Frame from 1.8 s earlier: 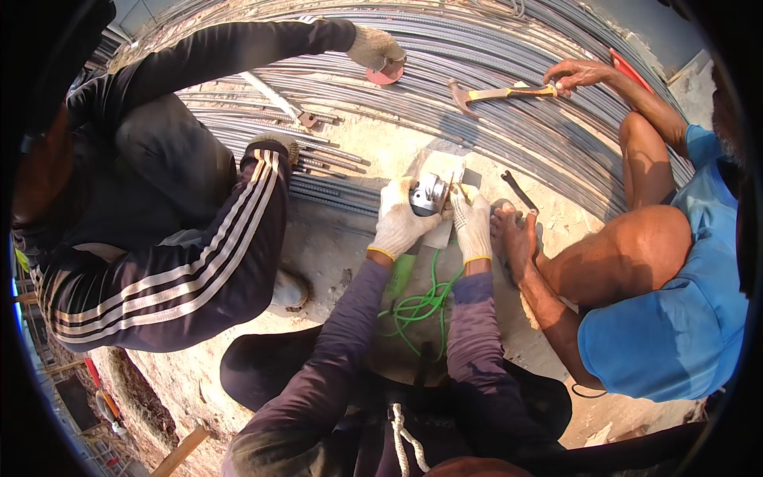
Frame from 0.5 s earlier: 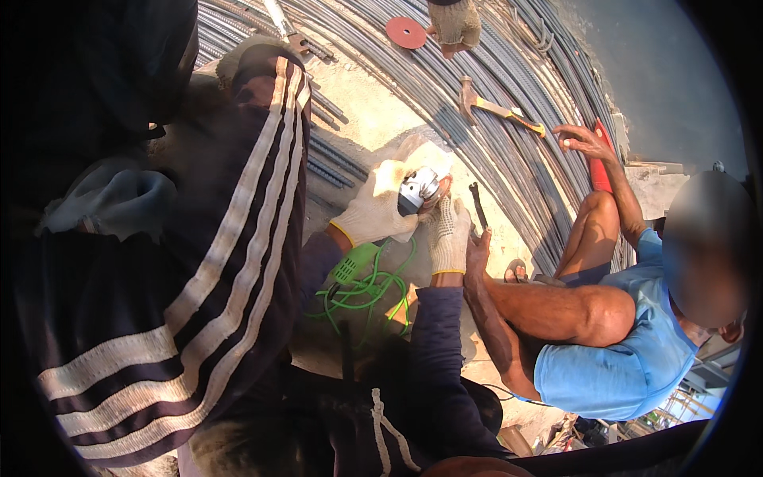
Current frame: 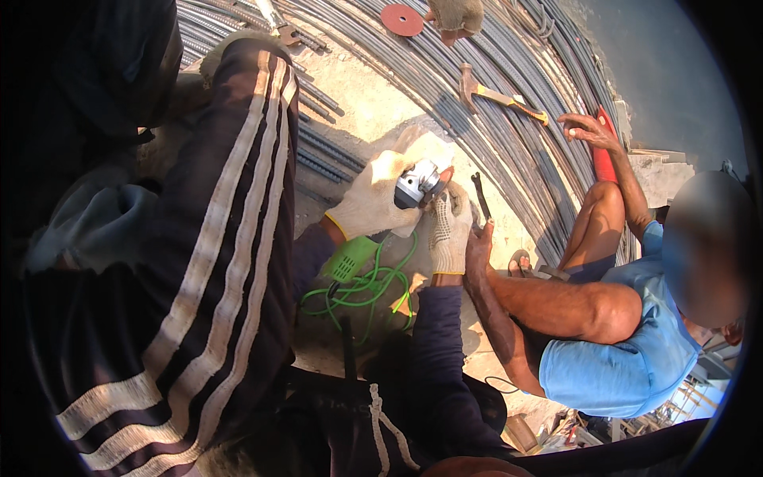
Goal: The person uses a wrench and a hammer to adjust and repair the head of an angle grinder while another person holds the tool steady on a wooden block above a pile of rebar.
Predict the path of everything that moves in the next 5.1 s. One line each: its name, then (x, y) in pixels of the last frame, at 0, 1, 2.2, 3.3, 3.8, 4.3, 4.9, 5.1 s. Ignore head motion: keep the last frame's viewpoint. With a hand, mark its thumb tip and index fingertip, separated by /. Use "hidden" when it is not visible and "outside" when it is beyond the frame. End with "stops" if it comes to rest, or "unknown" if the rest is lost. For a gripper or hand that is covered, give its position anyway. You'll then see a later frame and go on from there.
green angle grinder: (385, 218) (385, 212) (384, 204) (397, 200) (397, 197) (398, 187) (387, 197) (378, 195)
claw hammer with orange and black handle: (500, 98) (500, 98) (491, 120) (508, 169) (479, 240) (436, 262) stops
left hand: (417, 208)/(411, 164) (409, 208)/(400, 158) (398, 207)/(390, 163) (407, 206)/(402, 160) (411, 206)/(400, 154) (414, 202)/(383, 153) (407, 210)/(373, 159) (397, 211)/(358, 164)
right hand: (441, 193)/(443, 183) (438, 180)/(433, 177) (455, 124)/(461, 122) (490, 159)/(486, 146) (472, 219)/(476, 217) (468, 240)/(480, 238) (479, 218)/(473, 214) (487, 188)/(484, 188)

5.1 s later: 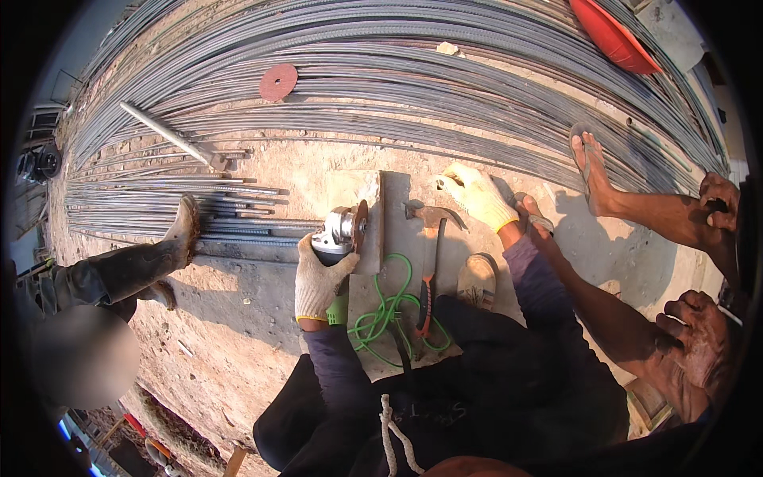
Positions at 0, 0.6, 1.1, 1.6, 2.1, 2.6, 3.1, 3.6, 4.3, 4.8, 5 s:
green angle grinder: (336, 250) (335, 263) (338, 267) (337, 255) (349, 243) (348, 240) (341, 245) (337, 258) stops
claw hammer with orange and black handle: (430, 265) (430, 265) (430, 265) (430, 265) (430, 265) (430, 265) (430, 265) (430, 265) (430, 265) (433, 267) (448, 264)
small steel nail: hidden hidden hidden hidden hidden hidden hidden (395, 278) (415, 291) (382, 280) (389, 279)
left hand: (353, 257)/(313, 235) (356, 273)/(314, 253) (358, 273)/(316, 257) (359, 266)/(318, 249) (361, 255)/(323, 237) (362, 251)/(322, 235) (363, 257)/(310, 234) (358, 288)/(317, 274) (416, 299)/(406, 288) (379, 289)/(384, 284) (391, 286)/(391, 278)
right hand: (441, 182)/(445, 180) (470, 168)/(470, 163) (421, 155)/(421, 153) (421, 147)/(407, 143) (413, 138)/(414, 138) (410, 139)/(411, 132) (421, 249)/(419, 237) (403, 286)/(390, 276) (425, 286)/(422, 278) (421, 257)/(443, 252) (433, 240)/(443, 242)

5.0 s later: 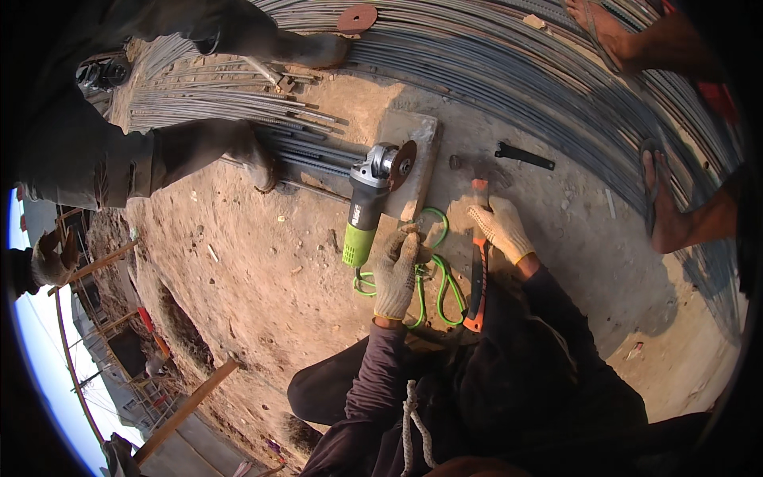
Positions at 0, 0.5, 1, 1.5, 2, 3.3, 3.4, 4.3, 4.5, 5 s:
claw hammer with orange and black handle: (480, 236) (542, 197) (499, 206) (480, 151) (472, 150) (461, 119) (494, 122) (519, 166) (650, 174) (541, 156)
small steel nail: (412, 229) (428, 218) (445, 206) (461, 195) (448, 184) (427, 141) (432, 139) (428, 146) (433, 140) (434, 143)
left hand: (412, 236)/(416, 229) (459, 237)/(458, 229) (479, 234)/(475, 228) (455, 207)/(462, 199) (450, 193)/(442, 189) (420, 158)/(421, 146) (423, 155)/(423, 142) (417, 159)/(418, 148) (425, 155)/(425, 143) (424, 156)/(425, 144)
right hand: (472, 207)/(483, 213) (527, 209)/(526, 209) (482, 223)/(488, 213) (466, 179)/(467, 175) (456, 172)/(460, 173) (451, 135)/(448, 131) (485, 134)/(479, 125) (527, 171)/(514, 179) (637, 169)/(600, 168) (553, 158)/(529, 169)

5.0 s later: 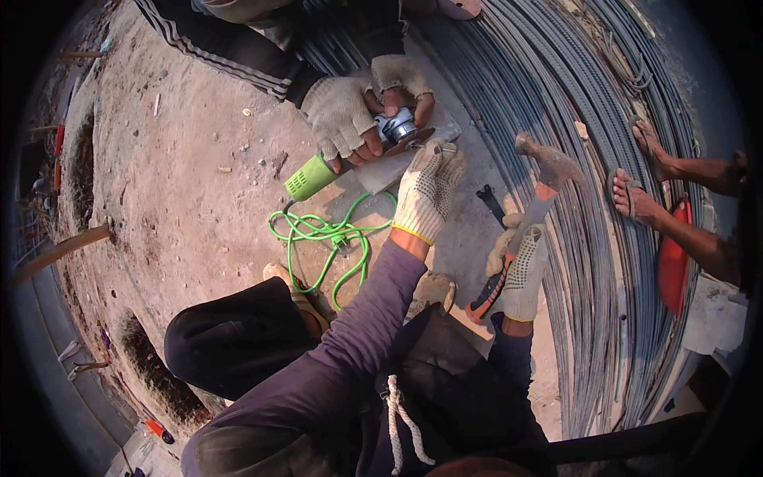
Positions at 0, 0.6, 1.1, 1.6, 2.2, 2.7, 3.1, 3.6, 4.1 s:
claw hammer with orange and black handle: (529, 221) (491, 215) (500, 232) (500, 231) (578, 266) (512, 238) (494, 233) (494, 233) (494, 223)
right hand: (537, 229)/(509, 223) (486, 223)/(481, 220) (496, 227)/(483, 240) (504, 226)/(485, 239) (573, 271)/(549, 267) (511, 240)/(490, 247) (496, 231)/(477, 242) (498, 228)/(477, 240) (494, 216)/(475, 227)

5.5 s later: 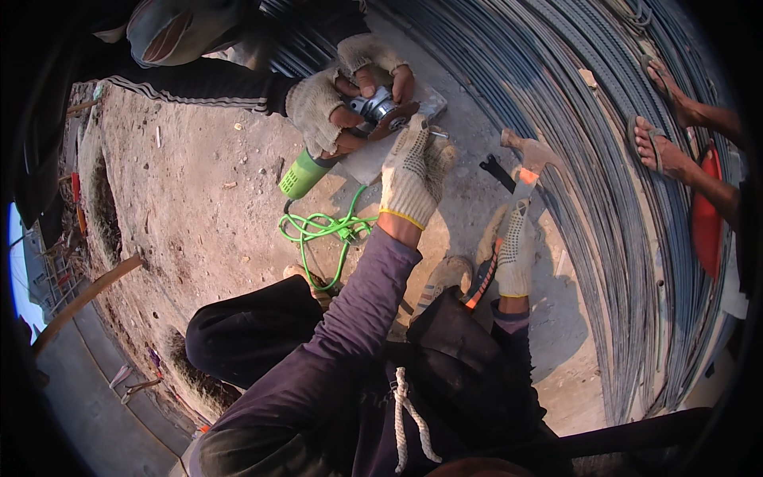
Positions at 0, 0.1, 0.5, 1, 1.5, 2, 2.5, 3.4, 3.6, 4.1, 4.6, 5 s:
claw hammer with orange and black handle: (513, 212) (512, 210) (506, 203) (495, 203) (480, 196) (511, 199) (635, 303) (506, 208) (503, 205) (507, 198) (642, 288) (546, 207)
small steel nail: (438, 132) (435, 127) (435, 126) (441, 125) (435, 121) (434, 120) (431, 119) (440, 126) (437, 118) (436, 116) (440, 117) (426, 123)
right hand: (513, 216)/(502, 215) (508, 214)/(498, 212) (498, 207)/(488, 209) (491, 210)/(480, 214) (477, 196)/(466, 200) (505, 202)/(495, 196) (629, 296)/(609, 260) (513, 206)/(499, 203) (498, 211)/(496, 198) (504, 196)/(490, 196) (613, 263)/(603, 239) (527, 223)/(526, 205)

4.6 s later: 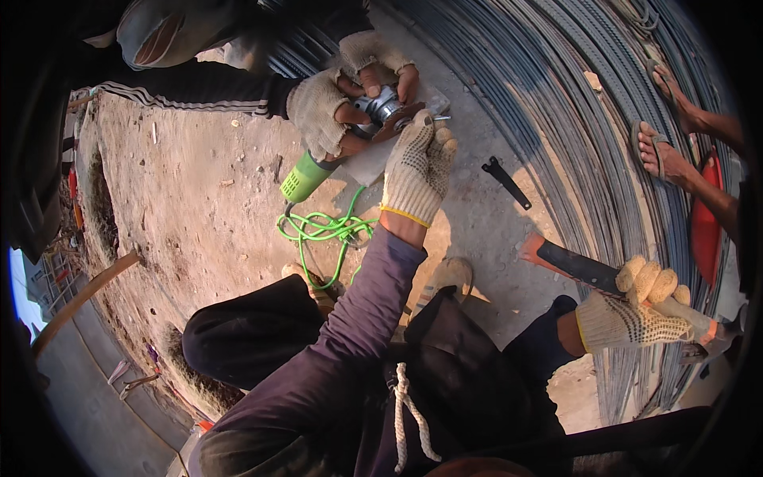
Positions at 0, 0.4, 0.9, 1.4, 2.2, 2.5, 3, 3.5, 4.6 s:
claw hammer with orange and black handle: (641, 292) (546, 208) (508, 207) (476, 202) (628, 303) (530, 214) (513, 215) (508, 218) (489, 205)
small steel nail: (440, 117) (425, 123) (429, 122) (433, 123) (435, 124) (423, 125) (428, 144) (429, 136) (424, 132)
left hand: (414, 121)/(419, 115) (399, 124)/(410, 119) (404, 123)/(415, 117) (410, 126)/(419, 120) (411, 124)/(418, 118) (402, 121)/(412, 117) (406, 140)/(414, 134) (405, 137)/(411, 127) (404, 132)/(413, 127)
right hand: (613, 267)/(604, 243) (527, 224)/(526, 206) (511, 207)/(496, 205) (480, 192)/(473, 186) (583, 280)/(574, 244) (516, 231)/(512, 219) (510, 221)/(496, 217) (497, 228)/(498, 217) (475, 207)/(474, 201)

